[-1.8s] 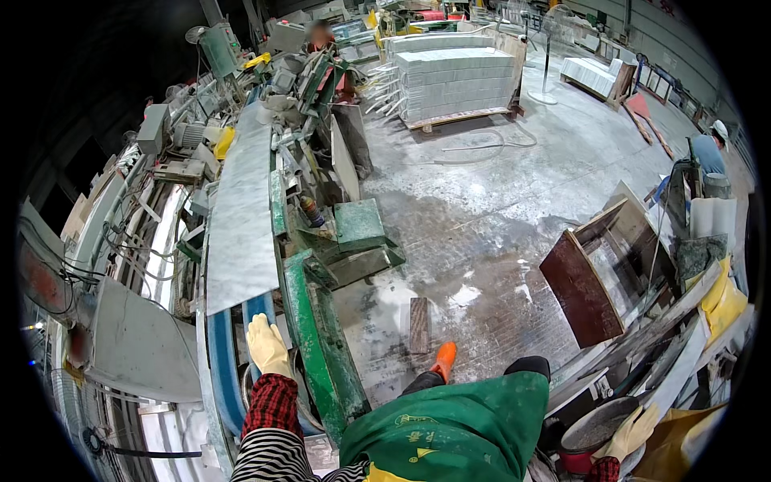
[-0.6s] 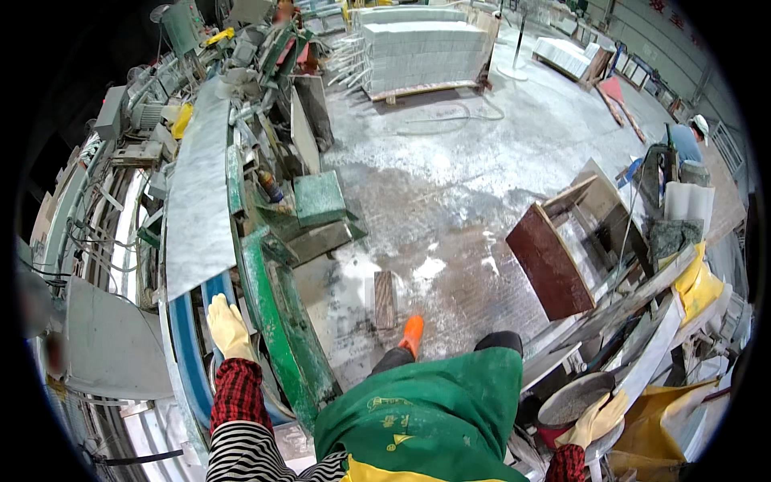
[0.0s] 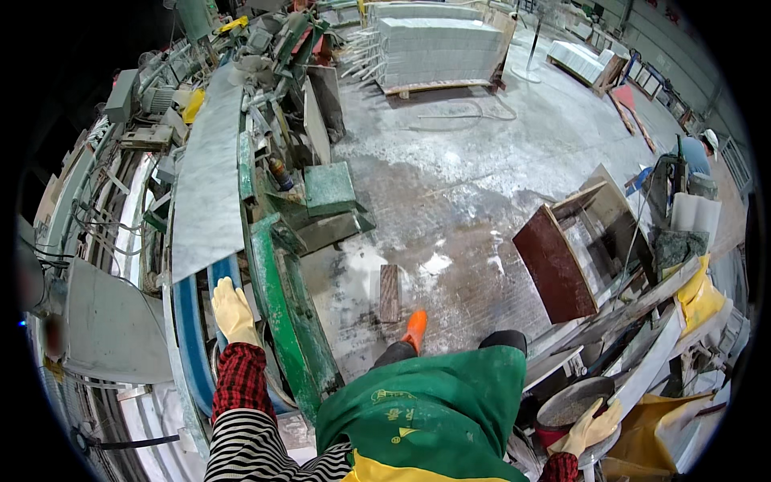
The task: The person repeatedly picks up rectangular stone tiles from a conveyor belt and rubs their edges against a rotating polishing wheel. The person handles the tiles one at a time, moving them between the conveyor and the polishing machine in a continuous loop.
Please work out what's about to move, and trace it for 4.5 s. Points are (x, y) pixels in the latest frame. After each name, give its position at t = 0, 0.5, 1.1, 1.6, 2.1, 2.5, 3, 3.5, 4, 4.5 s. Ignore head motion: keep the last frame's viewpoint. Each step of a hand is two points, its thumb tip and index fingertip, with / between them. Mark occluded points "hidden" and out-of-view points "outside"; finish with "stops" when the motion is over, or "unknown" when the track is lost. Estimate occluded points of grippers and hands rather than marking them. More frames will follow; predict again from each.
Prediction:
white rectangular marble tile: (643, 371) (651, 360) (649, 318) (303, 261) (206, 288) (214, 278) (228, 264) (209, 273) (215, 268) (207, 268)
left hand: (236, 289)/(227, 279) (241, 287)/(231, 277) (262, 266)/(258, 251) (317, 276)/(313, 260) (202, 298)/(200, 296) (208, 285)/(210, 285) (228, 270)/(234, 274) (215, 287)/(215, 283) (242, 261)/(252, 259) (252, 266)/(248, 254)
right hand: (604, 400)/(619, 400) (612, 390)/(636, 391) (627, 358)/(644, 343) (363, 309)/(343, 280) (495, 270)/(500, 249) (572, 306)/(570, 300) (600, 325)/(596, 323) (601, 341)/(597, 339) (619, 372)/(613, 371) (639, 363)/(651, 357)

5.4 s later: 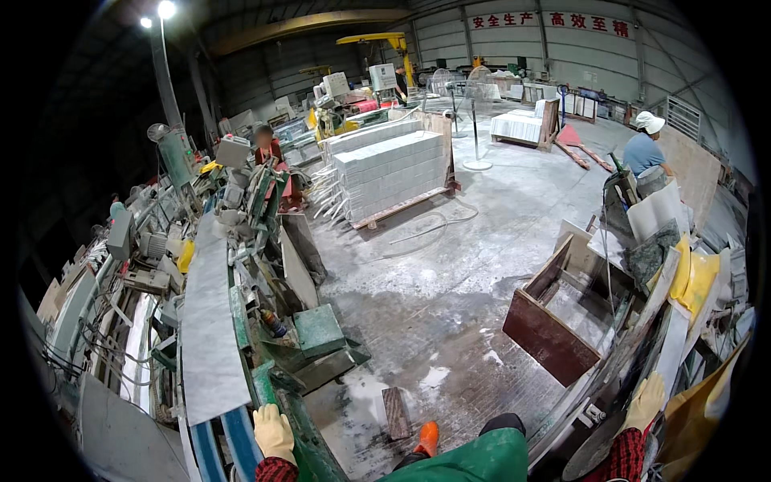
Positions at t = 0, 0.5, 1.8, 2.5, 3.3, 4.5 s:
white rectangular marble tile: (666, 364) (666, 364) (666, 364) (666, 364) (651, 396) (335, 377)
left hand: (283, 416)/(277, 413) (282, 414)/(279, 416) (283, 411)/(282, 413) (278, 414)/(276, 414) (284, 412)/(282, 407) (343, 391)/(349, 377)
right hand: (646, 382)/(657, 374) (646, 390)/(655, 386) (641, 396)/(653, 395) (635, 404)/(642, 404) (632, 419)/(659, 401) (403, 406)/(381, 373)

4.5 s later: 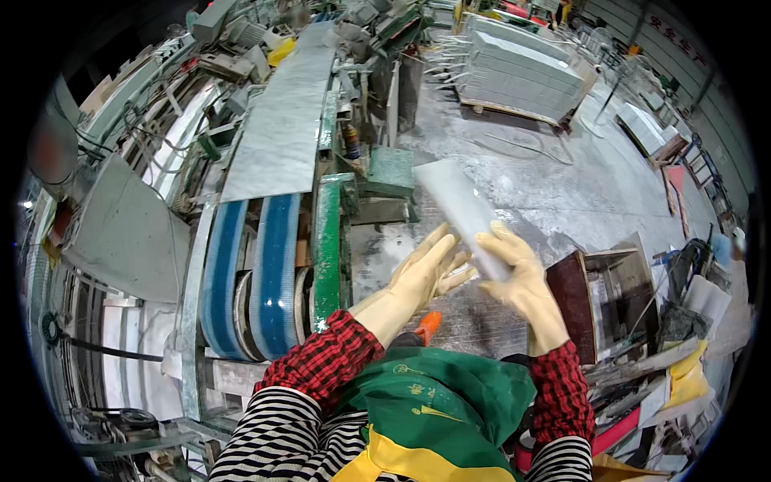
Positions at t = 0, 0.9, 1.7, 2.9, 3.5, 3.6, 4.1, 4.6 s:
white rectangular marble tile: (461, 218) (261, 217) (263, 215) hidden hidden hidden hidden hidden
left hand: (443, 238)/(442, 227) (255, 222)/(256, 221) (252, 215)/(255, 214) (322, 227)/(297, 210) (315, 225)/(293, 214) (316, 226)/(294, 212) stops
right hand: (481, 284)/(482, 240) (482, 274)/(488, 252) (493, 292)/(496, 282) (605, 426)/(614, 431) (600, 431)/(611, 434) (600, 430)/(609, 434) (596, 433)/(605, 436) (594, 437)/(603, 439)

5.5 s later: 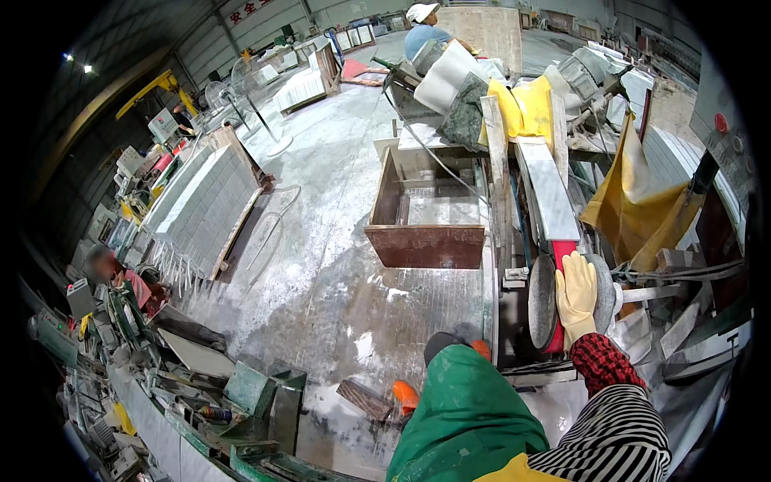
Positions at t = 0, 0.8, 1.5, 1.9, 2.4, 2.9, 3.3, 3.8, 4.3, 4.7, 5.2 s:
white rectangular marble tile: (553, 205) (553, 205) (554, 218) (559, 225) (489, 201) (233, 459) outside outside outside outside outside
left hand: outside outside outside outside (277, 481)/outside (264, 447)/(262, 436) outside outside outside outside outside
right hand: (561, 274)/(568, 258) (562, 250)/(571, 239) (550, 256)/(558, 241) (562, 267)/(574, 229) (493, 199)/(493, 191) (312, 437)/(269, 427) outside/(268, 478) outside/(302, 479) outside/(313, 479) (367, 481)/(328, 472) outside/(305, 472)

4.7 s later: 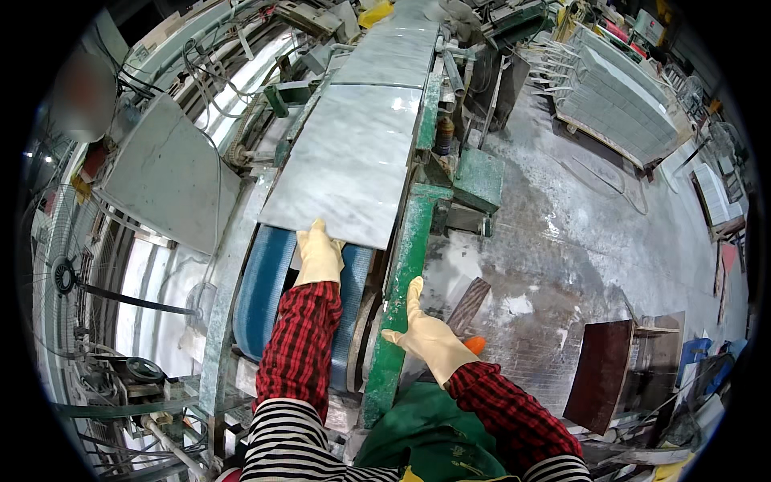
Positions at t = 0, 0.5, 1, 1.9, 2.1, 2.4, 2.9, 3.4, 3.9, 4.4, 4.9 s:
white rectangular marble tile: (326, 221) (322, 211) (333, 208) (343, 199) stops
left hand: (319, 216)/(312, 215) (316, 207)/(319, 217) (331, 215)/(322, 212) (405, 262)/(393, 226) (415, 271)/(396, 231) (401, 278)/(389, 237) (395, 275)/(388, 235) (408, 275)/(388, 236) (398, 262)/(371, 233) stops
right hand: (391, 335)/(403, 294) (403, 331)/(420, 289) (607, 394)/(619, 380) outside outside outside outside outside outside outside outside

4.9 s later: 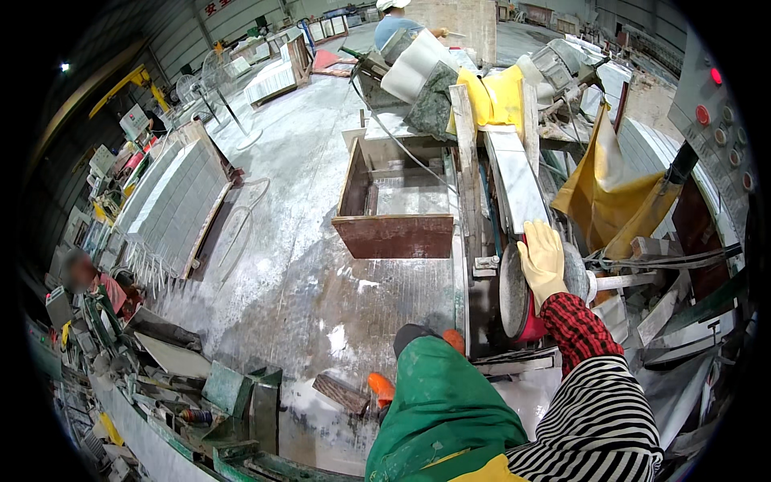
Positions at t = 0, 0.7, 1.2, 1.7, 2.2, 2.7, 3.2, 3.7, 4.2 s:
white rectangular marble tile: (523, 193) (523, 193) (523, 193) (522, 208) (532, 199) (328, 259) outside outside outside
left hand: outside outside outside outside (270, 477)/outside (262, 416)/(263, 398) outside outside outside
right hand: (522, 245)/(529, 225) (525, 253)/(532, 233) (525, 260)/(534, 241) (520, 246)/(537, 226) (526, 230)/(540, 205) (379, 272)/(368, 242) outside (287, 416)/(272, 397) (302, 418)/(291, 401)

